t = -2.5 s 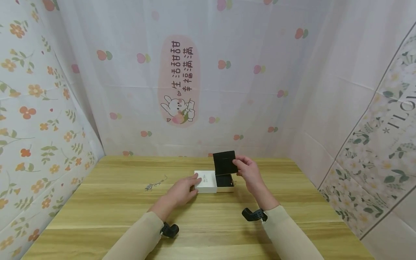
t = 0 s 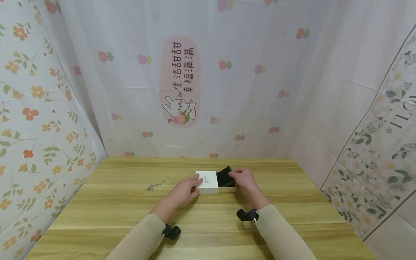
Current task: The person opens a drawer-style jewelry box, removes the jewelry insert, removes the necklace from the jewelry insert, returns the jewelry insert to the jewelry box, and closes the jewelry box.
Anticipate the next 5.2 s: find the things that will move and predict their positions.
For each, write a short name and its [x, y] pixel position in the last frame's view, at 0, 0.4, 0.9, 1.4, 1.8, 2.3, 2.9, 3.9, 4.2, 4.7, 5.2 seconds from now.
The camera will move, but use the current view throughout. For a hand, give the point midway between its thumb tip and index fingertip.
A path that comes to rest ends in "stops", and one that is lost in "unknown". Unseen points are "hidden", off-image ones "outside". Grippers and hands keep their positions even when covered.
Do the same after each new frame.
right hand: [233, 174] [234, 175] [233, 180] [233, 178] [239, 177] [237, 183] [238, 184] [237, 183] [237, 183] [235, 183] [232, 183]

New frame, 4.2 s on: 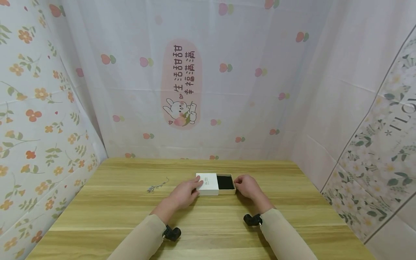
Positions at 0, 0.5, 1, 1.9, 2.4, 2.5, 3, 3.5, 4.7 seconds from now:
right hand: [237, 185] [235, 185] [233, 185] [230, 185] [230, 186] [229, 186] [226, 185] [223, 186] [220, 185]

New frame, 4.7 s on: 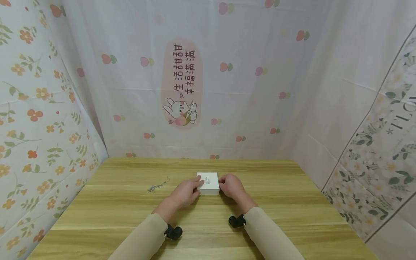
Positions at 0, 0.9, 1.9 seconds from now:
white drawer-style jewelry box: [208, 183] [208, 183] [206, 170]
left hand: [204, 187] [205, 186] [219, 184]
right hand: [220, 185] [229, 185] [232, 184]

